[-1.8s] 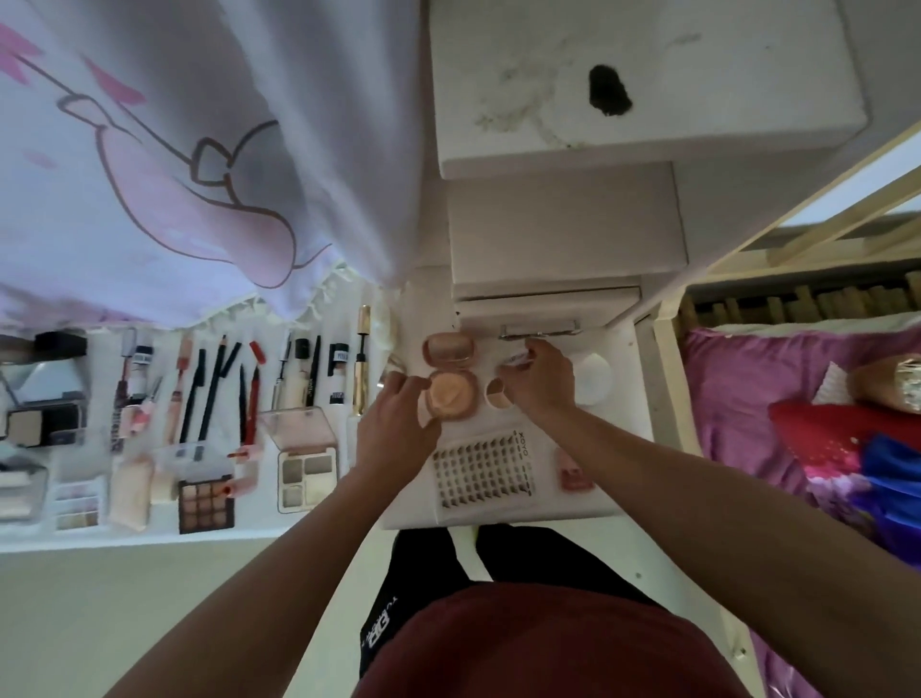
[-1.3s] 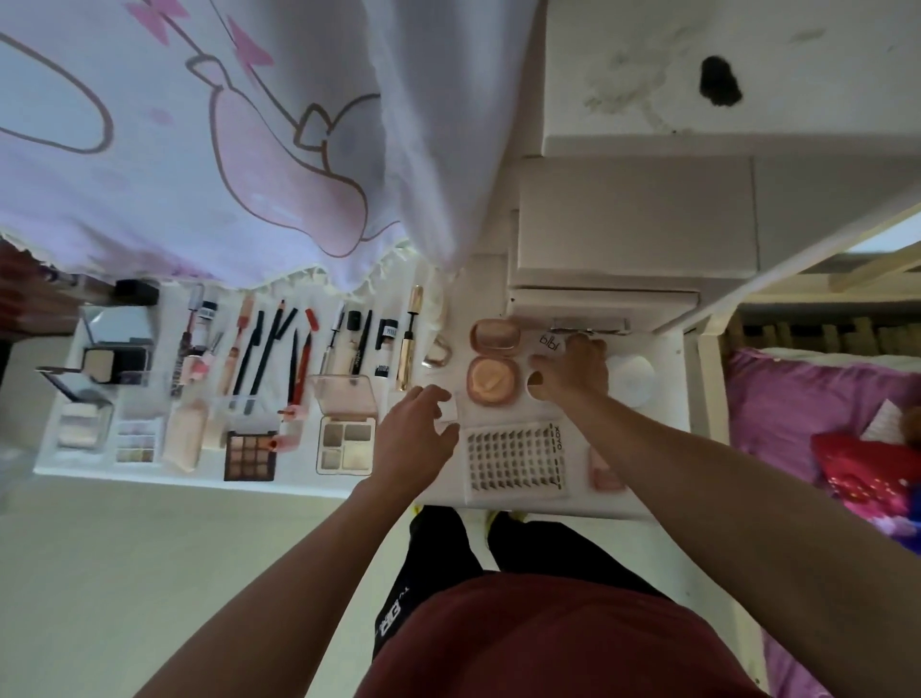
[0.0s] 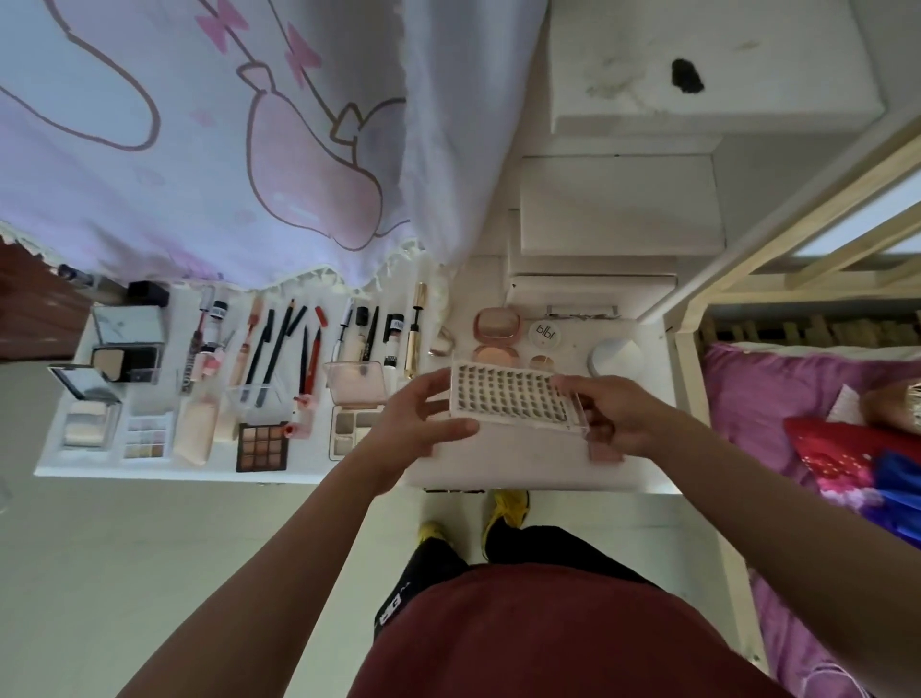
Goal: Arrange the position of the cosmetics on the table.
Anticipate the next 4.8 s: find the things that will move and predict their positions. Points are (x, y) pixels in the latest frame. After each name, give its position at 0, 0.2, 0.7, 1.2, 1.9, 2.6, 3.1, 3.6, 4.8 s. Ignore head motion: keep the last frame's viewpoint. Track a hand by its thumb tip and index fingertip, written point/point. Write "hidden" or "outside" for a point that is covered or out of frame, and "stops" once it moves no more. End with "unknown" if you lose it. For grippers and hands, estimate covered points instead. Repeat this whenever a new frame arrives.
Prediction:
clear false eyelash case: (515, 396) (476, 381) (424, 408) (410, 415) (455, 404) (472, 384) (446, 387) (474, 398) (515, 441)
left hand: (479, 428)/(464, 376) (435, 402)/(421, 344) (362, 409)/(371, 329) (352, 414)/(362, 341) (435, 394)/(427, 319) (452, 380)/(435, 311) (413, 375)/(406, 306) (440, 405)/(434, 326) (496, 478)/(458, 430)
right hand: (553, 385)/(549, 401) (518, 378)/(516, 391) (474, 411)/(464, 434) (472, 421)/(475, 450) (465, 413)/(468, 396) (509, 404)/(509, 390) (517, 408)/(502, 361) (548, 393)/(537, 362) (567, 361)/(557, 369)

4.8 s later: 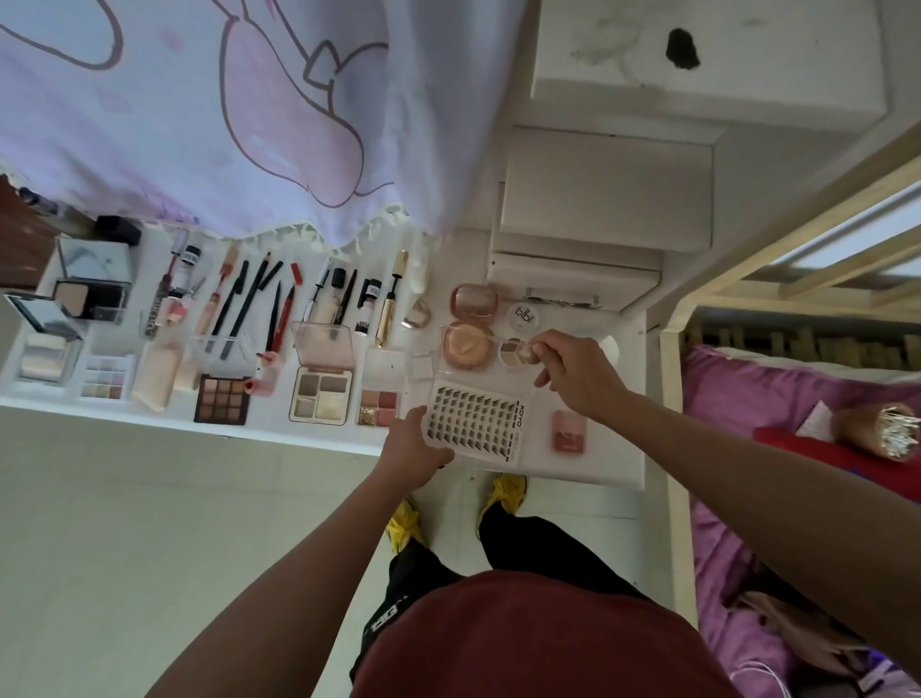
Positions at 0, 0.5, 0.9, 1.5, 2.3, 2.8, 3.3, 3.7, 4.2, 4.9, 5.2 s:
round loose powder jar: (588, 356) (588, 356) (588, 356) (585, 354) (574, 320) (541, 313) (546, 318) (546, 323) (543, 331) stops
round silver-rimmed powder jar lid: (606, 350) (606, 350) (606, 350) (586, 349) (589, 315) (556, 309) (562, 314) (563, 319) (561, 328) stops
left hand: (455, 456)/(425, 405) (456, 441)/(428, 406) (462, 397)/(452, 379) (497, 395)/(491, 384) (606, 314)/(586, 315) (557, 303)/(542, 308) (564, 316)/(558, 318) (570, 322)/(562, 320) (568, 326)/(560, 323) (566, 333)/(555, 330) (564, 333)/(555, 330)
right hand: (540, 347)/(529, 355) (537, 329)/(534, 337) (602, 365)/(605, 362) (571, 377)/(587, 329) (579, 361)/(578, 270) (556, 364)/(558, 260) (567, 353)/(563, 272) (565, 359)/(566, 276) (564, 377)/(560, 280) (561, 375)/(560, 285) (559, 370)/(558, 280)

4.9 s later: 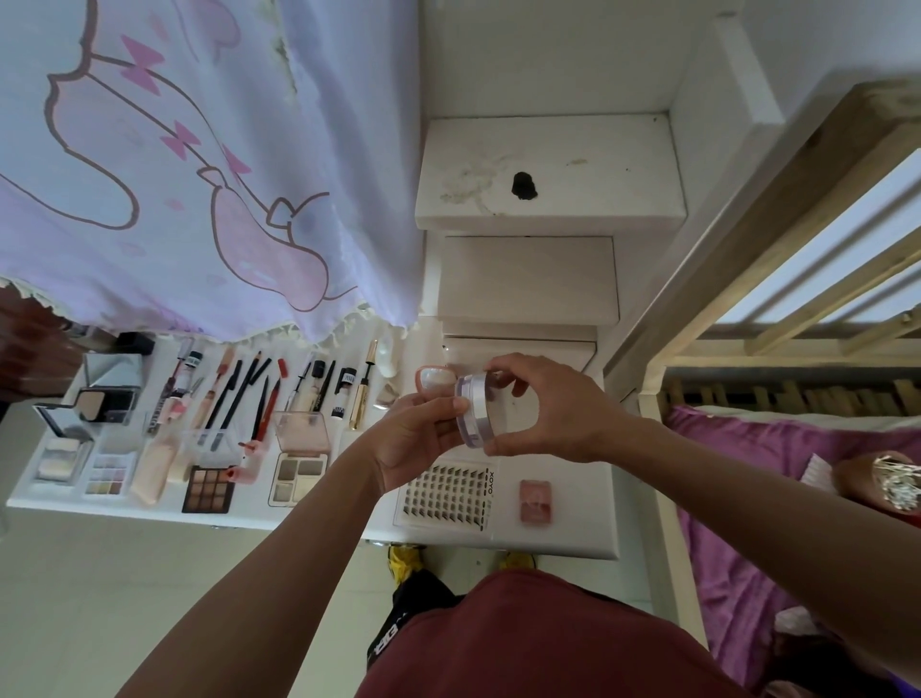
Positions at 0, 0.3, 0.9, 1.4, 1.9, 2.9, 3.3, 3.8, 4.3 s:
round loose powder jar: (468, 410) (466, 409) (468, 403) (523, 433) (540, 441) (536, 423) stops
round silver-rimmed powder jar lid: (481, 409) (479, 406) (509, 394) (591, 400) (598, 441) (578, 404) stops
small pink blush compact: (535, 501) (535, 501) (535, 501) (535, 501) (535, 501) (535, 501) (535, 501) (537, 474) (510, 414)
left hand: (476, 407)/(486, 403) (473, 407)/(486, 404) (456, 385)/(476, 380) (505, 425)/(526, 429) (523, 424)/(532, 434) (533, 429)/(532, 434) (473, 452)/(483, 458) (463, 458)/(468, 463) (495, 405)/(503, 420)
right hand: (482, 445)/(479, 364) (476, 440)/(476, 360) (501, 434)/(503, 355) (569, 431)/(584, 378) (580, 468)/(600, 415) (571, 433)/(592, 388) (543, 513)/(537, 460) (530, 501)/(535, 458) (509, 444)/(515, 405)

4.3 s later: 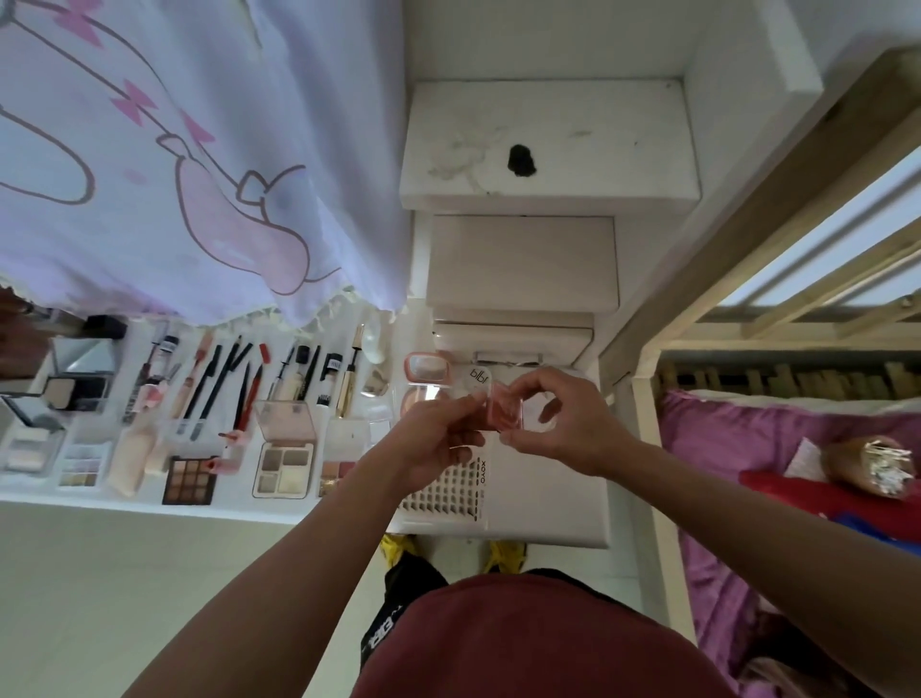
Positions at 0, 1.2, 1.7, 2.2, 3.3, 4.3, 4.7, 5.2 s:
small pink blush compact: (502, 407) (470, 380) (469, 382) (467, 390) (527, 478) (515, 480) stops
left hand: (487, 397)/(494, 412) (465, 368)/(468, 371) (460, 373)/(465, 368) (458, 382)/(470, 376) (508, 505)/(501, 491) (512, 526)/(499, 514) (511, 527)/(498, 499) (519, 527)/(507, 499)
right hand: (501, 438)/(507, 397) (502, 397)/(505, 393) (493, 396)/(492, 386) (504, 383)/(499, 369) (555, 423)/(553, 434) (540, 438)/(542, 451) (541, 434)/(542, 446) (540, 433)/(538, 442)

